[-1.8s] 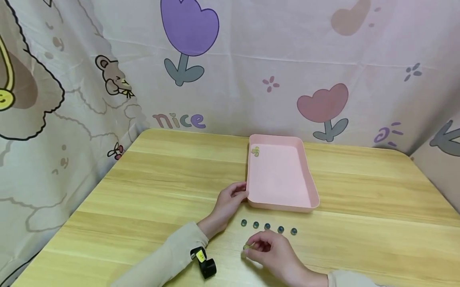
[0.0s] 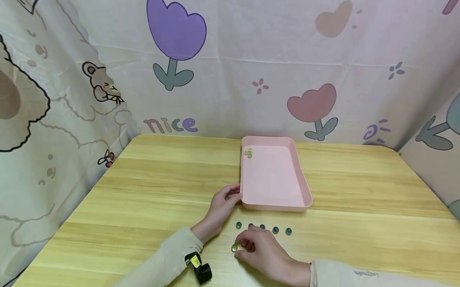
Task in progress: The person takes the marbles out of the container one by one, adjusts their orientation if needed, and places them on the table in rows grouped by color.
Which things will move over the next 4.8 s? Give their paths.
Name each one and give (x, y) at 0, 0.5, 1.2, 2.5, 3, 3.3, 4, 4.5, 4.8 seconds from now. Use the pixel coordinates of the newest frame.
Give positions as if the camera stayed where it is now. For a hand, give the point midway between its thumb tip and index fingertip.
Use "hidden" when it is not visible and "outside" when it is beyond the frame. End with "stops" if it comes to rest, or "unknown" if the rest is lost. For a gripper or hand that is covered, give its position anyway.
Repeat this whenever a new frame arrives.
right hand: (229, 253) (230, 252) (246, 259) (255, 201) (260, 175) (260, 162) (252, 161) (247, 150) (249, 150)

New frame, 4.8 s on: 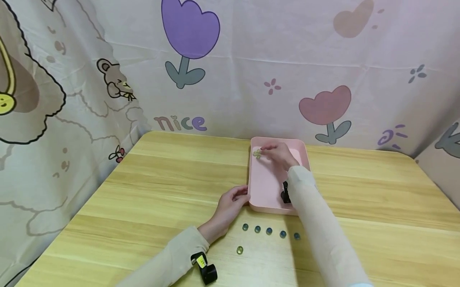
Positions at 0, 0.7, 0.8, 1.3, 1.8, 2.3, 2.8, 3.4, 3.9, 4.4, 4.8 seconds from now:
yellow glass marble: (258, 157) (258, 156) (258, 156) (258, 158) (258, 155) (259, 153) (259, 146) (262, 144) (269, 141) (268, 144) (267, 150)
right hand: (258, 151) (255, 156) (255, 156) (255, 158) (255, 156) (256, 154) (255, 147) (257, 144) (264, 141) (263, 145) (262, 152)

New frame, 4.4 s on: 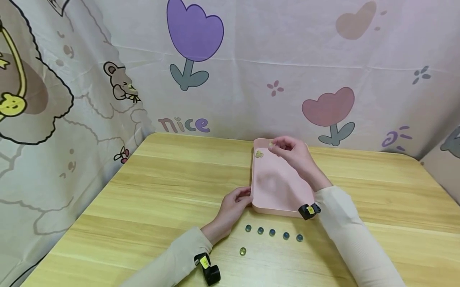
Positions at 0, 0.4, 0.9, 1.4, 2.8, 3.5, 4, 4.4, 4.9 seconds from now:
yellow glass marble: (271, 145) (270, 151) (272, 157) (271, 162) (267, 182) (271, 198) (271, 213) (268, 226) (259, 251)
right hand: (266, 146) (266, 153) (268, 161) (268, 164) (263, 184) (266, 202) (265, 217) (262, 230) (254, 255)

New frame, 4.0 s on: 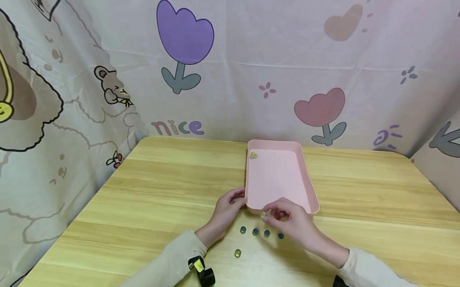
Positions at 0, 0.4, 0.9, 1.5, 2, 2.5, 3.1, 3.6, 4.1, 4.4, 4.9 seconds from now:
yellow glass marble: (264, 214) (260, 227) (252, 253) stops
right hand: (258, 218) (255, 231) (247, 257) (247, 260) (245, 261) (245, 262) (246, 262) (249, 262) (254, 267) (261, 261) (269, 232)

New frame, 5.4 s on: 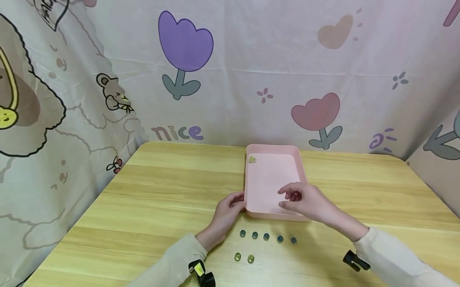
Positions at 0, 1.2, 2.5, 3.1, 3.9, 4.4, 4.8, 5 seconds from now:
yellow glass marble: (254, 160) (254, 160) (254, 160) (253, 159) (254, 156) (258, 146) (262, 146) (263, 145)
right hand: (275, 202) (259, 152) (250, 160) (250, 162) (251, 157) (255, 146) (258, 146) (259, 145)

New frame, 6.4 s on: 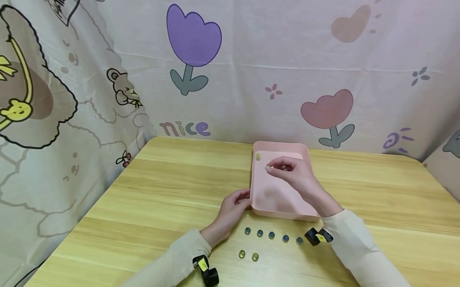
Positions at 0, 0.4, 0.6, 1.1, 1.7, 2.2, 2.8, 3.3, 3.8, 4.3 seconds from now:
yellow glass marble: (268, 168) (271, 171) (271, 175) (276, 184) (276, 193) (274, 203) (275, 211) (276, 216) (274, 217) (280, 226)
right hand: (264, 170) (267, 173) (267, 177) (272, 186) (273, 196) (270, 205) (272, 213) (271, 218) (270, 219) (275, 229)

